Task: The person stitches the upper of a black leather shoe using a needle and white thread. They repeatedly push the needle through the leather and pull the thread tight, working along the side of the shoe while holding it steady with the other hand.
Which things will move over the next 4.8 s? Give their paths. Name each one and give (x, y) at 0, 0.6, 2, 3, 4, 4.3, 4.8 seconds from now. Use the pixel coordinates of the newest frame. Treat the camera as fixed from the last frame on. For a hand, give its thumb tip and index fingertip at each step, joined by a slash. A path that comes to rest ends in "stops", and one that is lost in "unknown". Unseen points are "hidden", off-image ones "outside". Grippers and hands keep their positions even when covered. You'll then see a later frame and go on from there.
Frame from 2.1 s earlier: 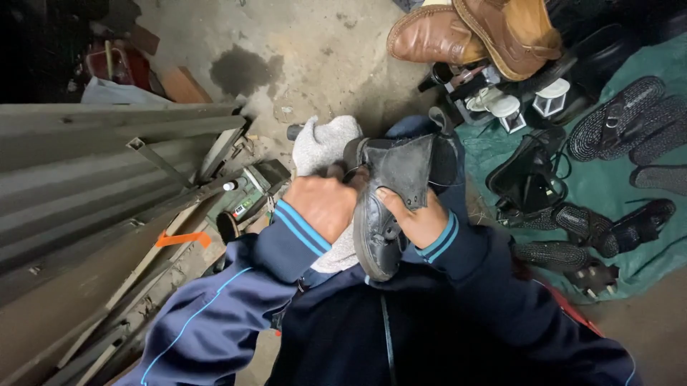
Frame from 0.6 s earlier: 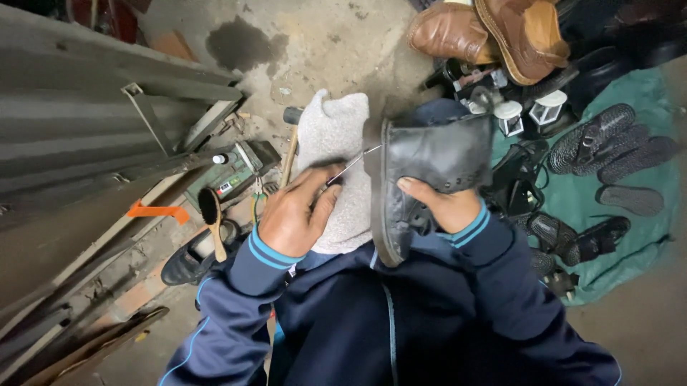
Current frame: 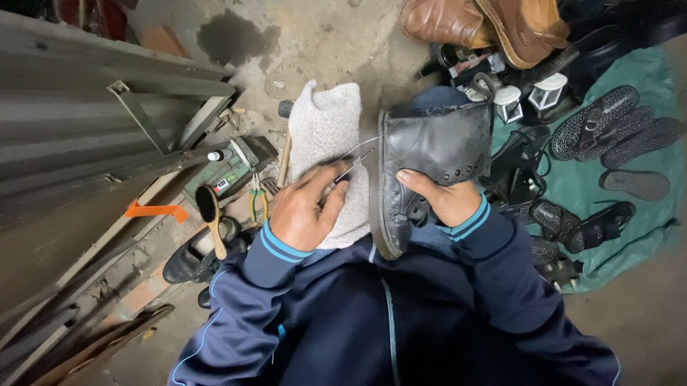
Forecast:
black leather boot: (421, 164) (411, 167) (413, 174) (409, 171) (406, 167) (436, 153) (484, 164)
stitching awl needle: (346, 173) (348, 168) (361, 153) (354, 155) (351, 166) stops
white thread: (363, 144) (363, 144) (363, 144) (363, 144) (363, 144) (374, 127) (422, 104)
left hand: (344, 180)/(352, 165) (346, 179)/(353, 164) (356, 176)/(347, 189) (335, 176)/(355, 162) (347, 176)/(361, 163) (339, 188)/(349, 170) (349, 231)/(341, 174)
right hand: (400, 174)/(401, 150) (392, 173)/(395, 154) (384, 175)/(394, 163) (390, 181)/(394, 156) (392, 167)/(395, 156) (406, 153)/(426, 130) (408, 179)/(427, 154)

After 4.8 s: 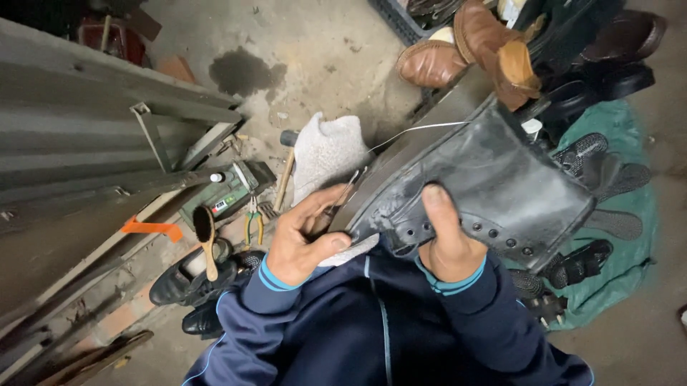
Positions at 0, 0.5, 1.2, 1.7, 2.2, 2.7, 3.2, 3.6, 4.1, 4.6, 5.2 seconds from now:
black leather boot: (472, 182) (461, 187) (443, 181) (403, 195) (406, 193) (405, 193) (401, 202) (403, 202) (401, 204) (402, 206) (399, 212)
stitching awl needle: (352, 184) (343, 188) (327, 223) (341, 198) (358, 179) (366, 173) (366, 175) (366, 176) (360, 173) (358, 179) (359, 186)
white thread: (419, 128) (409, 135) (381, 141) (369, 172) (369, 172) (369, 172) (369, 172) (369, 172) (369, 172) (437, 205) (438, 208)
left hand: (350, 240)/(343, 189) (342, 244)/(334, 192) (338, 237)/(343, 205) (331, 209)/(342, 191) (350, 196)/(360, 182) (349, 196)/(364, 181) (355, 212)/(353, 219) (364, 188)/(361, 187) (357, 182)/(353, 184) (355, 186)/(354, 185) (354, 185)/(349, 194)
right hand: (404, 194)/(422, 172) (407, 214)/(417, 191) (396, 206)/(390, 178) (386, 206)/(393, 189) (388, 198)/(397, 185) (383, 198)/(390, 184) (386, 206)/(386, 197) (421, 223)/(421, 191) (421, 192)/(418, 200) (434, 209)/(440, 201) (443, 200)/(437, 196)

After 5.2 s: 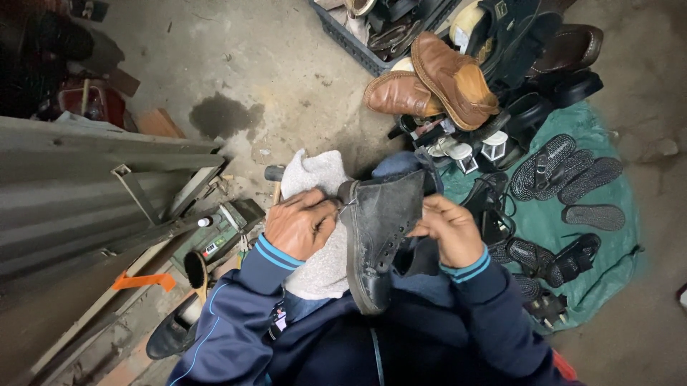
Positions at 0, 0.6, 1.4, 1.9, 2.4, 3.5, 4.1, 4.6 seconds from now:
black leather boot: (381, 231) (383, 227) (385, 230) (387, 227) (385, 230) (387, 220) (415, 221) (388, 219)
stitching awl needle: (338, 210) (339, 207) (346, 210) (262, 221) (285, 228) (339, 209) (355, 197) (201, 304)
white thread: (420, 222) (420, 222) (361, 215) (322, 210) (339, 194) (351, 199) (368, 195) (296, 233)
left hand: (333, 210)/(330, 220) (336, 211)/(328, 223) (343, 211)/(340, 213) (308, 229)/(261, 228) (299, 227)/(277, 250) (337, 216)/(333, 204) (355, 202)/(358, 196) (206, 307)/(205, 309)
right hand: (422, 213)/(417, 211) (422, 218)/(417, 213) (406, 216)/(405, 227) (409, 223)/(410, 238) (490, 238)/(494, 232) (404, 222)/(391, 236) (399, 226)/(400, 199) (379, 226)/(385, 237)

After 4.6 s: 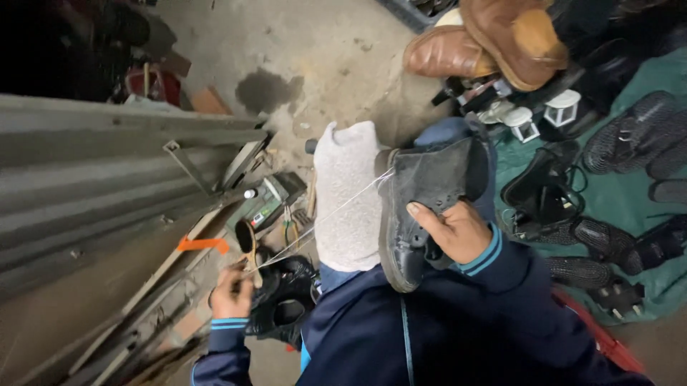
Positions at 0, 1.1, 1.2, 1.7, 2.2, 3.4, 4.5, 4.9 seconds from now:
stitching awl needle: (245, 274) (327, 230) (308, 249) (279, 257) (361, 207) (363, 186) (371, 183) hidden
white thread: (333, 212) (378, 183) (371, 192) (361, 205) (378, 187) (368, 181) stops
left hand: (249, 277)/(249, 279) (320, 237)/(330, 230) (299, 263)/(306, 253) (287, 265)/(283, 249) (367, 207)/(369, 194) (355, 207)/(367, 192) (356, 205)/(375, 190) (371, 213)/(371, 224)
right hand: (411, 211)/(419, 222) (411, 206)/(423, 229) (414, 212)/(425, 229) (429, 217)/(437, 234) (438, 220)/(439, 225) (382, 214)/(397, 196) (390, 202)/(393, 196) (393, 197)/(392, 198)

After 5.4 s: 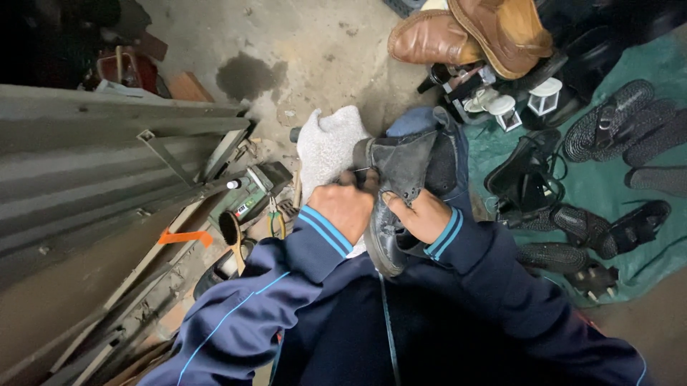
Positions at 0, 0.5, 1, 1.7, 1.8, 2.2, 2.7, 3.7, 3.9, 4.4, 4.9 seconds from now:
black leather boot: (403, 188) (409, 179) (402, 199) stops
stitching awl needle: hidden hidden (351, 185) (355, 181) (360, 177) (363, 178) (331, 189) (265, 212) (317, 210) (353, 202) (349, 211)
white thread: (381, 179) (408, 191) (437, 205) (365, 179) (368, 177) (372, 176) (370, 177) (332, 192) (354, 188) (360, 187) (361, 187)
left hand: (360, 198)/(361, 200) (373, 194)/(372, 188) (350, 194)/(344, 193) (351, 189)/(352, 189) (353, 188)/(353, 188) (359, 189)/(356, 187) (357, 186)/(356, 188) (296, 219)/(254, 221) (329, 217)/(305, 220) (355, 214)/(352, 196) (355, 220)/(341, 233)
right hand: (383, 184)/(381, 185) (395, 195)/(395, 201) (479, 209)/(464, 215) (436, 215)/(437, 209) (481, 204)/(471, 206) (448, 185)/(448, 171) (398, 184)/(394, 185) (411, 206)/(416, 215) (435, 217)/(436, 218) (423, 207)/(412, 196) (422, 211)/(427, 220)

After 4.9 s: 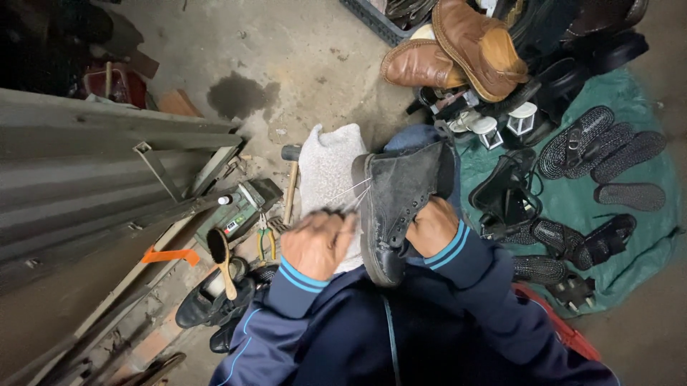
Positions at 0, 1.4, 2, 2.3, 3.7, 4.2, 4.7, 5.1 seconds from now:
black leather boot: (397, 204) (399, 200) (394, 201) (394, 201) (394, 201) (387, 182) (403, 190) (395, 187)
stitching awl needle: (346, 212) (348, 195) (302, 255) hidden (331, 219) (300, 186) (331, 181) (340, 178)
white thread: (356, 191) (359, 183) (353, 197) (328, 207) (312, 183) (315, 162) stops
left hand: (352, 220)/(337, 235) (338, 202)/(344, 198) (306, 262)/(310, 254) (203, 318)/(193, 318) (323, 207)/(330, 196) (308, 209)/(313, 185) (329, 203)/(339, 188) (328, 202)/(340, 188)
right hand: (413, 214)/(418, 222) (427, 205)/(430, 226) (434, 200)/(432, 205) (474, 193)/(478, 175) (419, 211)/(421, 226) (361, 189)/(364, 175) (376, 202)/(385, 183) (368, 196)/(375, 181)

